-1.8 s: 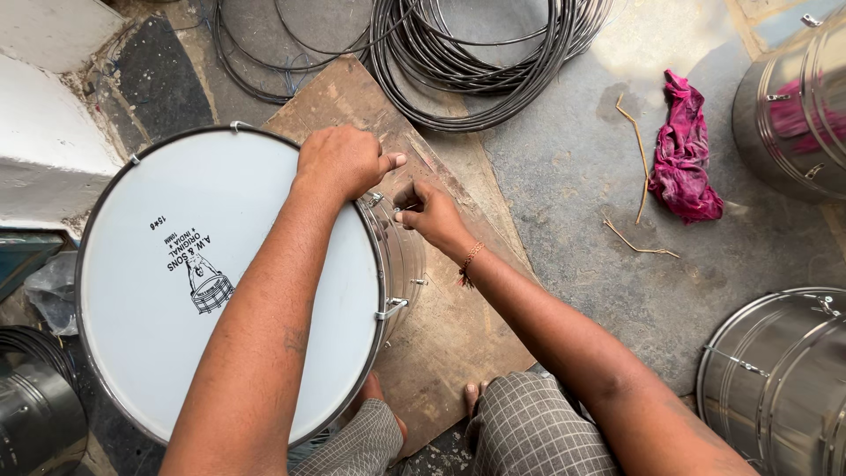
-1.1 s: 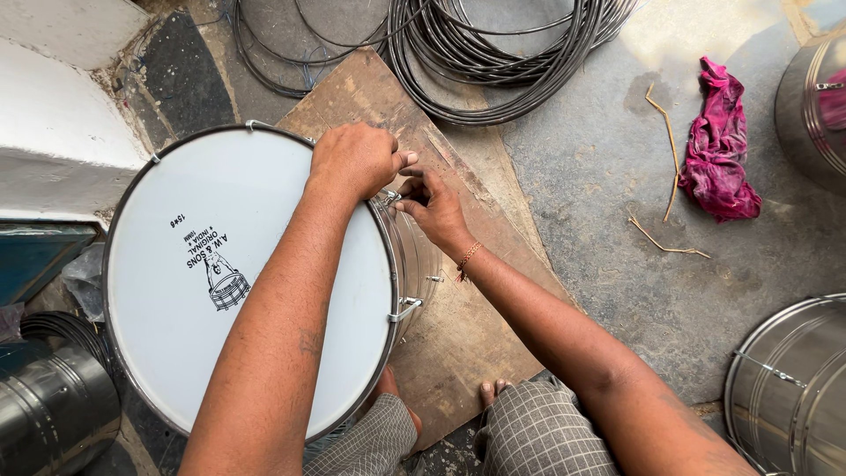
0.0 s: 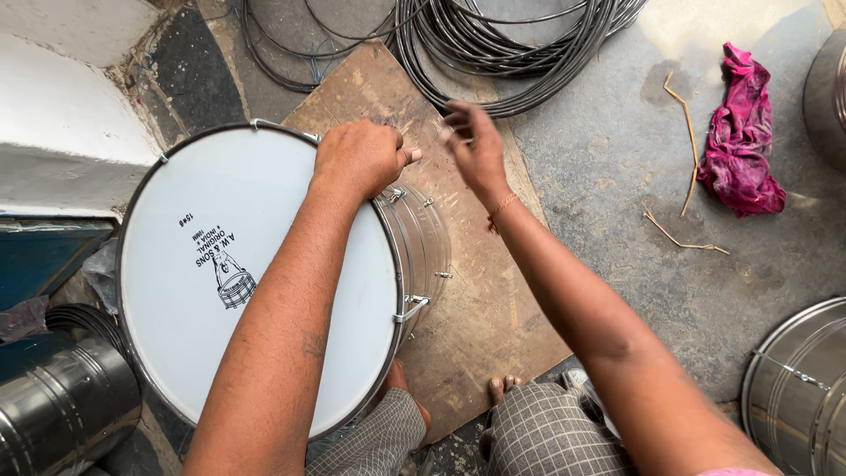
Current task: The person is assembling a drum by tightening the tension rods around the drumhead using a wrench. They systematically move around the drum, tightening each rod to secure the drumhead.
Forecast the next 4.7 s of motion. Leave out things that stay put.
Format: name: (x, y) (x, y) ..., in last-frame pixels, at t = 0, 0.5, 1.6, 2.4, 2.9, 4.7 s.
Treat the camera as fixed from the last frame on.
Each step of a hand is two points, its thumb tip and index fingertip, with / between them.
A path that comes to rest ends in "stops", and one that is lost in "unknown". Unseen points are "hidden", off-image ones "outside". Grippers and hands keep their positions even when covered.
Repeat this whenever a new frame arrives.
steel drum with white drumhead: (268, 280) (274, 279) (274, 279) (275, 280) (273, 279) (244, 309)
small dark socket wrench: (456, 128) (429, 139) (424, 190) (419, 190) (417, 188) hidden
left hand: (419, 160)/(386, 166) (418, 159)/(390, 165) (423, 153)/(393, 159) (422, 153)/(393, 158) (421, 154)/(392, 156) (352, 353)/(344, 356)
right hand: (444, 134)/(449, 105) (428, 148)/(414, 128) (407, 192)/(401, 188) (408, 197)/(408, 191) (406, 201)/(410, 190) (751, 307)/(773, 302)

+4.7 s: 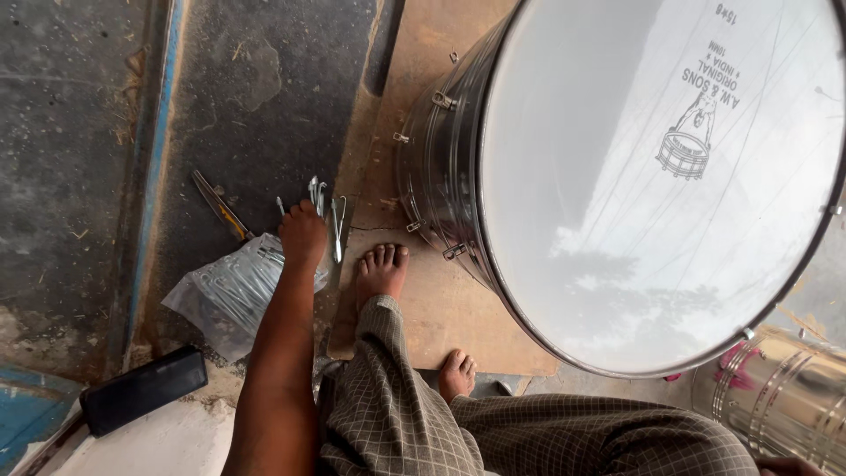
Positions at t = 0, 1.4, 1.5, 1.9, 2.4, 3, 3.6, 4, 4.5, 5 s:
small dark socket wrench: hidden (738, 302) (751, 305) (751, 337) (750, 387) (670, 318) hidden hidden hidden (696, 262)
bunch of silver tension rods: (315, 198) (671, 110) (704, 116) (683, 127) stops
silver hooked tension rod: hidden hidden (698, 112) (680, 284) (621, 221) (655, 257) (662, 272) (658, 275) (688, 333) (644, 229)
left hand: (318, 217)/(306, 211) (671, 111)/(664, 99) (685, 120)/(673, 110) (721, 298)/(700, 293) (660, 238)/(646, 238) (698, 278)/(665, 274) (708, 304)/(664, 292) (714, 311)/(656, 302) (675, 310)/(641, 293) (526, 168)/(502, 161)
right hand: (744, 448)/(743, 449) (725, 298)/(721, 290) (742, 294)/(740, 280) (717, 356)/(709, 300) (709, 383)/(780, 328) (630, 319)/(659, 302) (625, 352)/(644, 325) (604, 346)/(634, 326) (779, 321)/(737, 317) (665, 252)/(676, 266)

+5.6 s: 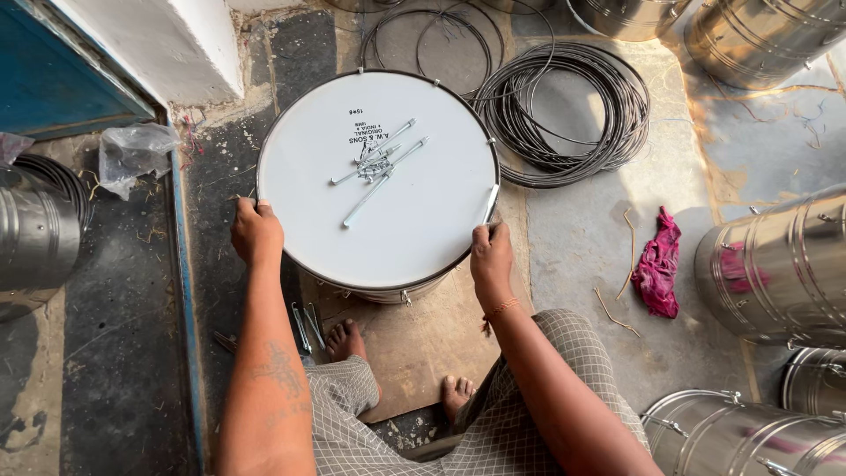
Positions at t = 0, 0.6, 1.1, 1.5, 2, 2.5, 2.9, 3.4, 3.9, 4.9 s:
small dark socket wrench: hidden hidden hidden hidden (498, 207) (504, 222) (500, 245) (490, 233) (494, 231) (522, 206)
silver hooked tension rod: (489, 208) (421, 202) (502, 197) (507, 201) (488, 202) (482, 220) (482, 220) hidden hidden hidden
left hand: (264, 202)/(259, 207) (419, 237)/(411, 230) (500, 222)/(486, 225) (483, 181)/(473, 182) (483, 185)/(474, 186) (482, 182)/(476, 171) (540, 187)/(523, 161) (531, 205)/(510, 192) stops
right hand: (482, 224)/(483, 234) (445, 234)/(447, 243) (503, 202)/(496, 202) (514, 194)/(515, 192) (489, 205)/(493, 201) (494, 229)/(500, 220) (496, 250)/(496, 248) (477, 235)/(486, 227) (478, 232)/(490, 227) (503, 217)/(513, 201)

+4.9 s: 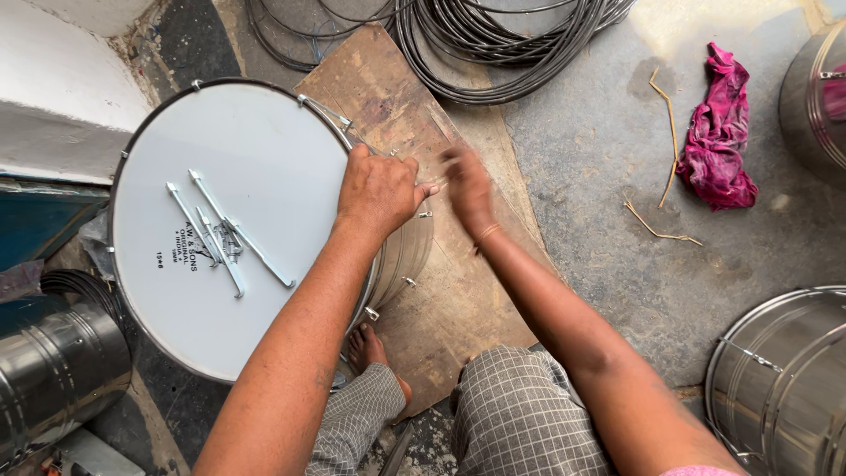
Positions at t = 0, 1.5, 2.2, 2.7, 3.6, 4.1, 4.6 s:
steel drum with white drumhead: (260, 231) (256, 228) (254, 228) (232, 245) (226, 269) stops
silver hooked tension rod: hidden hidden hidden hidden (262, 376) (183, 318) (194, 308)
left hand: (432, 193)/(400, 182) (429, 197)/(396, 186) (432, 191)/(398, 187) (386, 183)/(363, 164) (288, 357)/(284, 341) (190, 315)/(200, 314) (193, 303)/(207, 304)
right hand: (434, 188)/(436, 164) (405, 219)/(407, 218) (401, 218)/(409, 212) (400, 211)/(406, 194) (204, 380)/(195, 377) (272, 351)/(236, 341) (269, 332)/(237, 319)

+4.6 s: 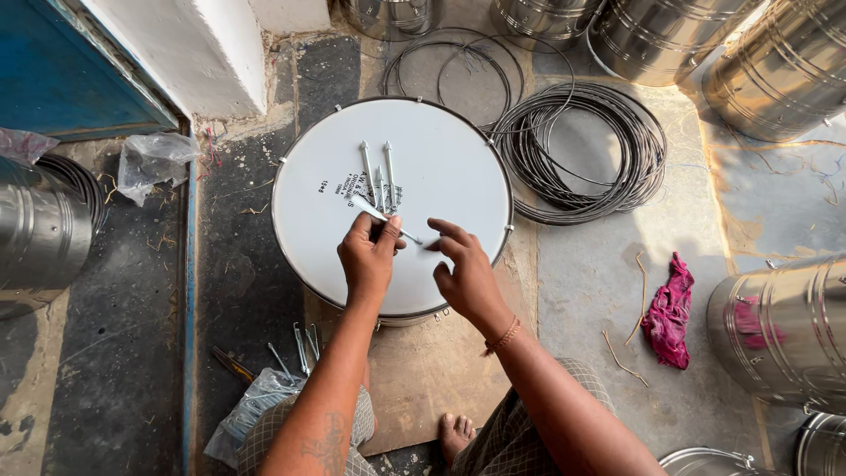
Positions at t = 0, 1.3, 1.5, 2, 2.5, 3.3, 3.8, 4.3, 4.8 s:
steel drum with white drumhead: (393, 210) (393, 210) (393, 210) (386, 213) (383, 206) (387, 193) (387, 193) (382, 184) (388, 188)
small dark socket wrench: hidden (439, 249) (445, 249) hidden hidden hidden hidden (498, 278) (489, 270)
silver hooked tension rod: (386, 221) (406, 229) (381, 230) (492, 289) (501, 231) (492, 238) (485, 243) hidden hidden
left hand: (397, 215)/(393, 224) (417, 226)/(408, 231) (401, 236)/(389, 240) (296, 220)/(273, 216) (319, 267)/(311, 280) (466, 246)/(450, 248) (482, 244)/(465, 247) (530, 253)/(513, 235) (498, 255)/(493, 249)
right hand: (445, 266)/(425, 245) (420, 270)/(441, 253) (421, 260)/(434, 250) (477, 266)/(488, 276) (499, 226)/(506, 232) (487, 246)/(497, 239) (482, 252)/(492, 244) (491, 285)/(492, 282) (478, 274)/(482, 265)

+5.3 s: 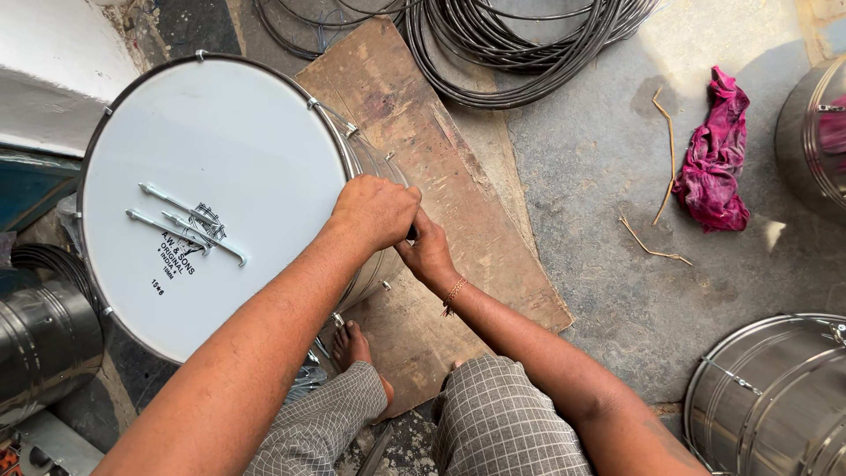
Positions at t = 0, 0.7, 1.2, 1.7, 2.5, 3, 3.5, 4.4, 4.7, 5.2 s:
steel drum with white drumhead: (231, 212) (230, 209) (228, 203) (230, 214) (236, 210) (238, 207) (235, 207) (237, 208) (229, 205) (123, 250)
small dark socket wrench: (411, 233) hidden hidden (444, 182) (409, 234) hidden hidden hidden hidden (341, 202)
left hand: (399, 216)/(397, 209) (399, 215)/(396, 210) (400, 215)/(396, 207) (400, 203)/(399, 203) (402, 206)/(399, 201) (405, 208)/(404, 203) (405, 206)/(402, 203) (408, 203)/(405, 202) (408, 197)/(407, 198) (246, 251)/(240, 250)
right hand: (390, 236)/(400, 215) (391, 231)/(396, 218) (392, 233)/(396, 216) (422, 197)/(426, 176) (394, 234)/(400, 208) (396, 227)/(399, 214) (399, 226)/(395, 218) (401, 226)/(400, 223) (405, 219)/(402, 218) (337, 222)/(345, 211)

